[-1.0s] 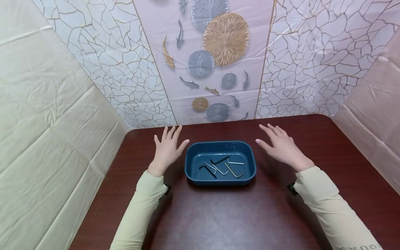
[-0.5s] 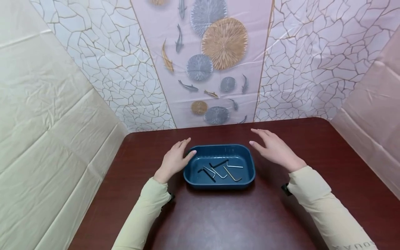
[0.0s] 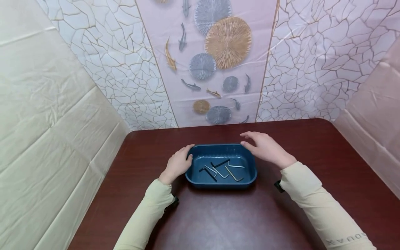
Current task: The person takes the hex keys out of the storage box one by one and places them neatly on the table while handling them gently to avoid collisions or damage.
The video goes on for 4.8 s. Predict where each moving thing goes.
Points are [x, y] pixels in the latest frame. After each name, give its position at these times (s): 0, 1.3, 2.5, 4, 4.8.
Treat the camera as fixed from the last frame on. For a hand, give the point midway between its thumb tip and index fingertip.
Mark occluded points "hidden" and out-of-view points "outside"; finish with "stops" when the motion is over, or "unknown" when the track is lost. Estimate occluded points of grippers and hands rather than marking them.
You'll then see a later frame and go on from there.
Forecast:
small silver hex key: [236, 166] hidden hidden [243, 138] [269, 135]
right hand: [244, 139] [234, 166] [236, 169] [245, 138] [271, 137]

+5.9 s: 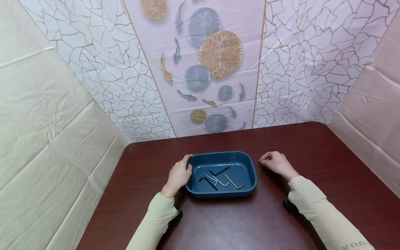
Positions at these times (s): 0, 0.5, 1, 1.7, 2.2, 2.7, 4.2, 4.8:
right hand: [263, 161] [262, 163] [261, 164] [261, 164] [262, 163] [264, 153] [231, 153] [228, 168]

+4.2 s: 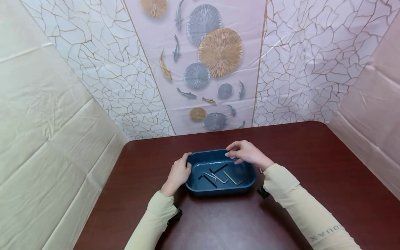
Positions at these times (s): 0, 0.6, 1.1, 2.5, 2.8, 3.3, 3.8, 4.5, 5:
gold hex key: [231, 179] [231, 179] [231, 179] [229, 178] [228, 178] [226, 177] [223, 171] [224, 154] [232, 146]
right hand: [230, 152] [227, 167] [230, 173] [237, 181] [238, 181] [238, 179] [236, 172] [234, 152] [242, 145]

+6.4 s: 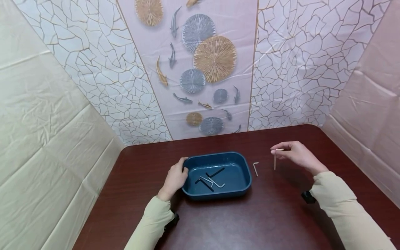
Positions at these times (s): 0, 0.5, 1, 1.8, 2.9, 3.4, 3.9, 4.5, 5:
gold hex key: [275, 158] [270, 165] [270, 168] [267, 170] [266, 168] [266, 168] [265, 168] [266, 169] [264, 165]
right hand: [274, 151] [268, 158] [266, 159] [267, 161] [267, 162] [268, 162] [268, 162] [269, 162] [267, 156]

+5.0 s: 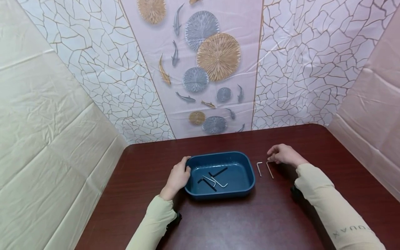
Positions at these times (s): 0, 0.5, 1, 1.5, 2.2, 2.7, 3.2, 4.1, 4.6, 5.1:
right hand: [271, 156] [252, 149] [232, 146] [221, 151] [215, 161] [213, 168] [217, 172] [222, 175] stops

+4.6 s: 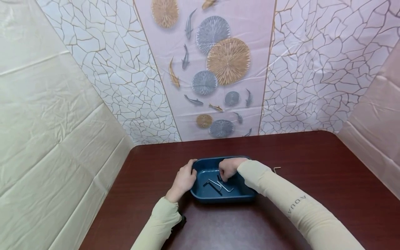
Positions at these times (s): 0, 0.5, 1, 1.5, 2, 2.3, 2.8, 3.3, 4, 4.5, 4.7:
black hex key: [220, 178] [220, 178] [214, 165] [212, 154] [234, 140] [257, 134] [301, 150] [304, 159] [292, 171] [292, 175] [292, 175]
right hand: [230, 178] [230, 178] [221, 171] [219, 159] [239, 143] [260, 139] [294, 141] [299, 150] [290, 166] [290, 169] [290, 170]

